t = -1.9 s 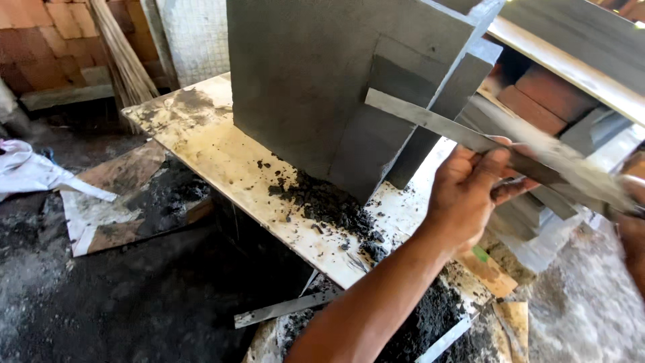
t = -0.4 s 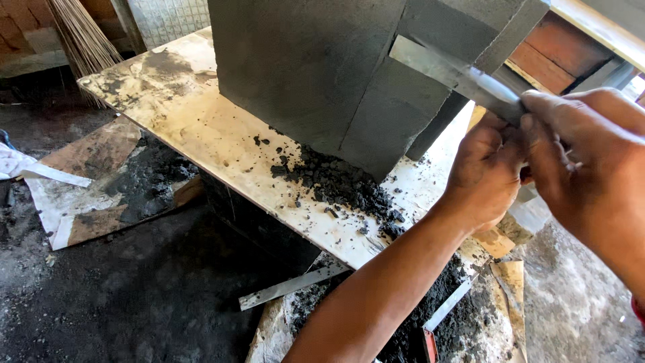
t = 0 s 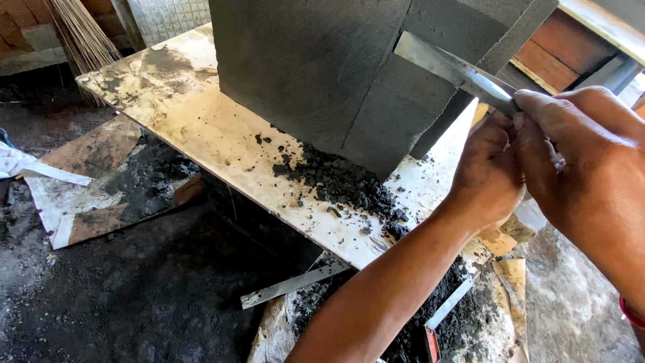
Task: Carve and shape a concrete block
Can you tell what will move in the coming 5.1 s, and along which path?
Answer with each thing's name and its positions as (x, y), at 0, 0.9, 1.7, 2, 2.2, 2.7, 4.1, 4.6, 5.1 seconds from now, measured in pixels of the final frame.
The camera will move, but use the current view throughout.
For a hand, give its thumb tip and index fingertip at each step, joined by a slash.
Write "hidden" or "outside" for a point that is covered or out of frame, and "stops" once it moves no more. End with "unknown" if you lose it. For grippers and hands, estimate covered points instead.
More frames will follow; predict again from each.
flat dark metal straightedge: (482, 93) (537, 120) (405, 321) (434, 319) stops
long pointed carving knife: (506, 99) outside (617, 180) (600, 172) (609, 167) (605, 167) (522, 99) (513, 91) (500, 92)
left hand: (528, 124)/(528, 129) (569, 142)/(580, 134) (485, 335)/(471, 333) unknown
right hand: (521, 117)/(515, 96) (630, 199)/(623, 163) (636, 206)/(630, 187) (618, 187)/(608, 175) (627, 188)/(613, 174) (605, 199)/(602, 187) (529, 118)/(530, 99) (522, 114)/(522, 86) (507, 114)/(509, 92)

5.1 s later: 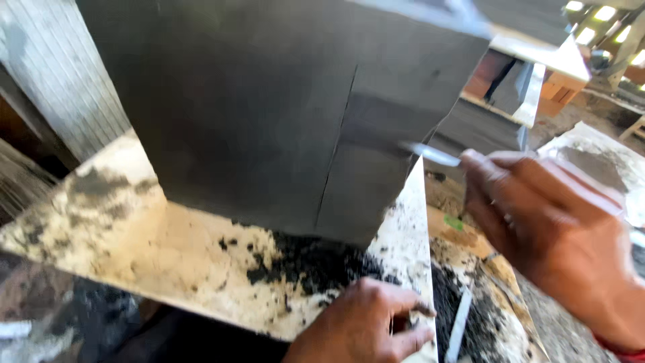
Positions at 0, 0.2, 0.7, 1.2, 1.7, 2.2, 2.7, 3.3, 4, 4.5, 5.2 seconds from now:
long pointed carving knife: (451, 161) (448, 161) (450, 158) (473, 163) (460, 165) (449, 155) (448, 159) (466, 162) (519, 184) (484, 181) (480, 177)
left hand: (431, 330)/(419, 326) (431, 331)/(424, 321) (426, 335)/(395, 331) (428, 335)/(422, 323) (426, 340)/(399, 339) (423, 341)/(403, 332) (423, 338)/(403, 331) (423, 335)/(424, 323) (421, 334)/(403, 331) (428, 331)/(393, 333) (427, 330)/(417, 318)
right hand: (465, 180)/(461, 161) (466, 184)/(458, 163) (470, 178)/(459, 159) (484, 185)/(486, 156) (472, 189)/(471, 161) (461, 175)/(459, 152) (460, 172)/(459, 161) (477, 179)/(479, 164) (531, 209)/(530, 181) (503, 204)/(497, 179) (500, 195)/(494, 173)

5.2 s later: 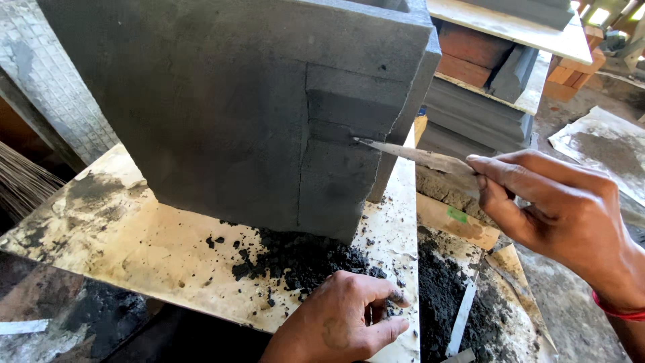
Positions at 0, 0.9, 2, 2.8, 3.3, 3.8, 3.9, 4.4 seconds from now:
long pointed carving knife: (461, 166) (434, 154) (482, 169) (468, 160) (467, 162) (468, 156) (466, 157) (462, 152)
left hand: (409, 320)/(403, 309) (407, 322)/(373, 323) (407, 319)/(406, 313) stops
right hand: (480, 184)/(474, 162) (456, 170)/(446, 155) (501, 186)/(496, 165) (482, 180)/(480, 158) (482, 183)/(477, 157) (484, 174)/(477, 151) (482, 175)/(475, 153) (476, 170)/(472, 149)

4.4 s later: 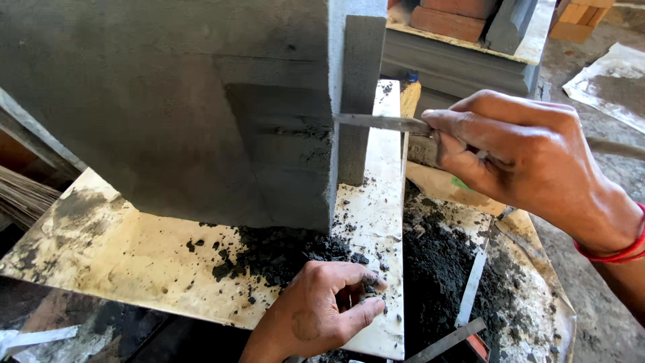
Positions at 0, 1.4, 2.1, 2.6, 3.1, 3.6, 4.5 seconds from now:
long pointed carving knife: (416, 126) (407, 128) (406, 132) (393, 125) (389, 130) (378, 128) (375, 129)
left hand: (382, 302)/(386, 295) (378, 305)/(339, 309) (379, 305)/(355, 311) (379, 309)/(358, 312) (379, 309)/(369, 308) (378, 309)/(365, 311) (379, 306)/(376, 301)
right hand: (433, 145)/(427, 122) (425, 145)/(418, 121) (427, 146)/(420, 125) (415, 137)/(404, 121) (409, 147)/(408, 133) (399, 143)/(389, 125) (399, 155)/(395, 132)

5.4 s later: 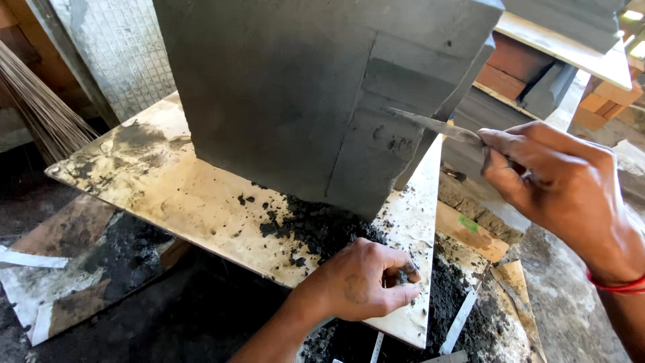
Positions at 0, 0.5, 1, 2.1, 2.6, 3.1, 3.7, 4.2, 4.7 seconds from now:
long pointed carving knife: (471, 138) (456, 134) (456, 133) (473, 158) (402, 241) (369, 235) (324, 181) (327, 172) (326, 175)
left hand: (413, 293)/(407, 289) (414, 294)/(407, 291) (414, 292)/(387, 290) (414, 290)/(403, 291) (382, 230)/(393, 223) (368, 181)/(368, 199) (343, 165)/(341, 168) (343, 157)/(342, 159) (342, 158)/(342, 159)
right hand: (483, 160)/(483, 142) (472, 151)/(467, 134) (474, 150)/(467, 135) (489, 175)/(480, 165) (428, 276)/(408, 249) (364, 286)/(373, 252) (315, 207)/(304, 190) (321, 195)/(309, 177) (323, 193)/(305, 188)

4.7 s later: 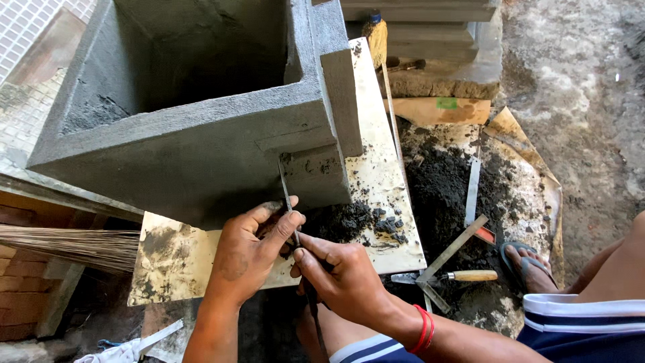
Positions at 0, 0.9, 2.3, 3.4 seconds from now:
long pointed carving knife: (294, 233) (297, 251) (409, 135) (369, 135)
left hand: (296, 217)/(299, 203) (299, 231)/(306, 225) (351, 193)/(318, 170) (348, 191)/(298, 159)
right hand: (298, 254)/(287, 252) (297, 272)/(300, 296) (435, 147)/(418, 132) (391, 145)/(377, 134)

